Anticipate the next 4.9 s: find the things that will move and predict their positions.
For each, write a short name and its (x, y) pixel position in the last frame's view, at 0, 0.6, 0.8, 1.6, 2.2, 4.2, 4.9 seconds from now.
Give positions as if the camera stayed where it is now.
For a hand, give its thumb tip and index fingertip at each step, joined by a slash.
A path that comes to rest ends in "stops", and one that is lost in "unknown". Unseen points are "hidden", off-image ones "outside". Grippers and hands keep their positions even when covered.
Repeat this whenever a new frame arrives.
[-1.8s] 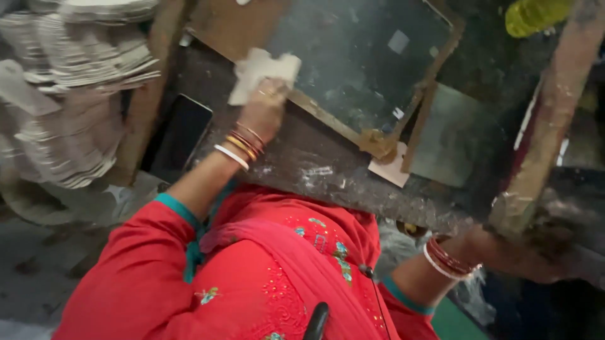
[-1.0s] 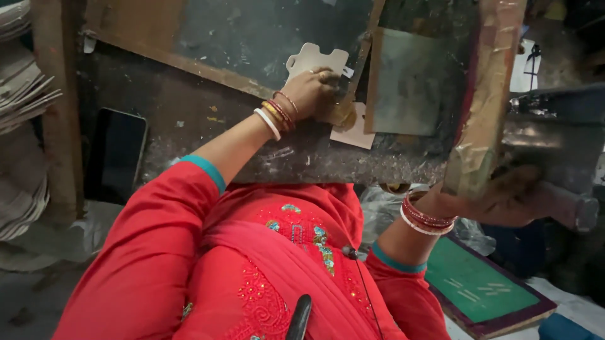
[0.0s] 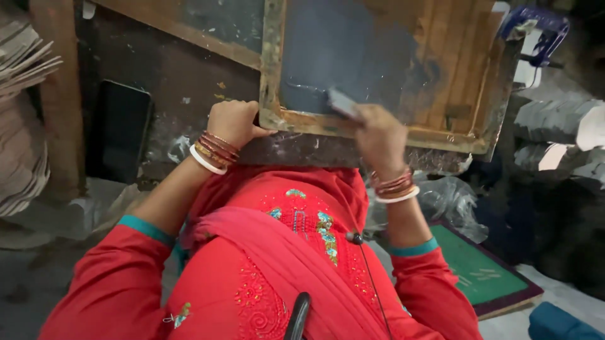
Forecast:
wooden screen-printing frame: (388, 61) (392, 63) (398, 65) (448, 54) (538, 9) (540, 47) (547, 46)
small squeegee: (345, 104) (330, 36) (325, 80) hidden hidden hidden hidden
white die-cut card: hidden hidden hidden (326, 59) outside stops
bunch of white die-cut cards: hidden hidden hidden hidden hidden outside (201, 33)
left hand: (274, 134)/(248, 121) (273, 141)/(251, 124) (272, 142)/(253, 124) (312, 85)/(319, 67) outside outside (214, 61)/outside
right hand: (363, 123)/(355, 105) (338, 58)/(326, 37) (329, 101)/(318, 79) (451, 134)/(460, 119) (528, 183)/(567, 170) (564, 146)/(601, 147) (542, 194)/(590, 210)

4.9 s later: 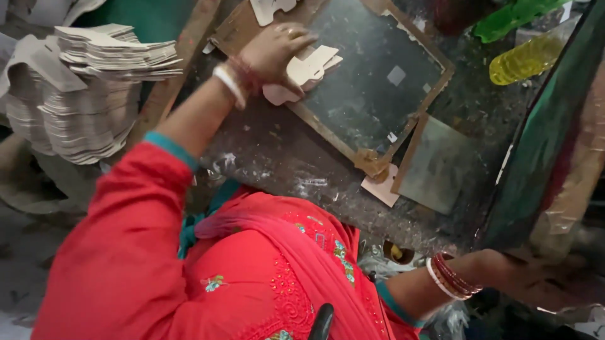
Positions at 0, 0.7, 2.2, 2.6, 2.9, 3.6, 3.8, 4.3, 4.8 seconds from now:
wooden screen-printing frame: (558, 151) (557, 163) (542, 149) (552, 149) (550, 138) (549, 152) (543, 149) (553, 156) (562, 167)
bunch of white die-cut cards: (301, 73) (288, 65) (262, 63) (274, 66) (275, 70) (289, 81) (259, 31) (246, 47) (255, 50)
left hand: (300, 95)/(316, 35) (288, 53)/(280, 6) (274, 82)/(265, 84) (263, 53)/(248, 31) (271, 69)/(243, 51) (292, 88)/(271, 50) (264, 57)/(247, 9) (275, 51)/(262, 12) (312, 103)/(311, 76)
right hand: (552, 271)/(594, 293) (557, 278)/(592, 285) (554, 254)/(571, 254) (551, 256)/(580, 266) (555, 254)/(583, 262) (562, 257)/(587, 262) (552, 263)/(579, 272) (564, 273)/(587, 278) (565, 271)/(596, 271)

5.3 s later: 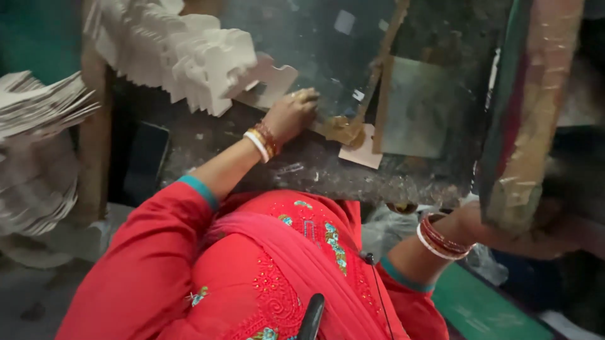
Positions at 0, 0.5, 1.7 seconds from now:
wooden screen-printing frame: (527, 109) (541, 121) (535, 131)
white die-cut card: (268, 83) (265, 77) (341, 84)
left hand: (312, 113)/(316, 105) (271, 103)/(273, 92) (349, 116)/(356, 108)
right hand: (528, 226)/(580, 241) (562, 227)/(591, 232) (525, 195)/(589, 240)

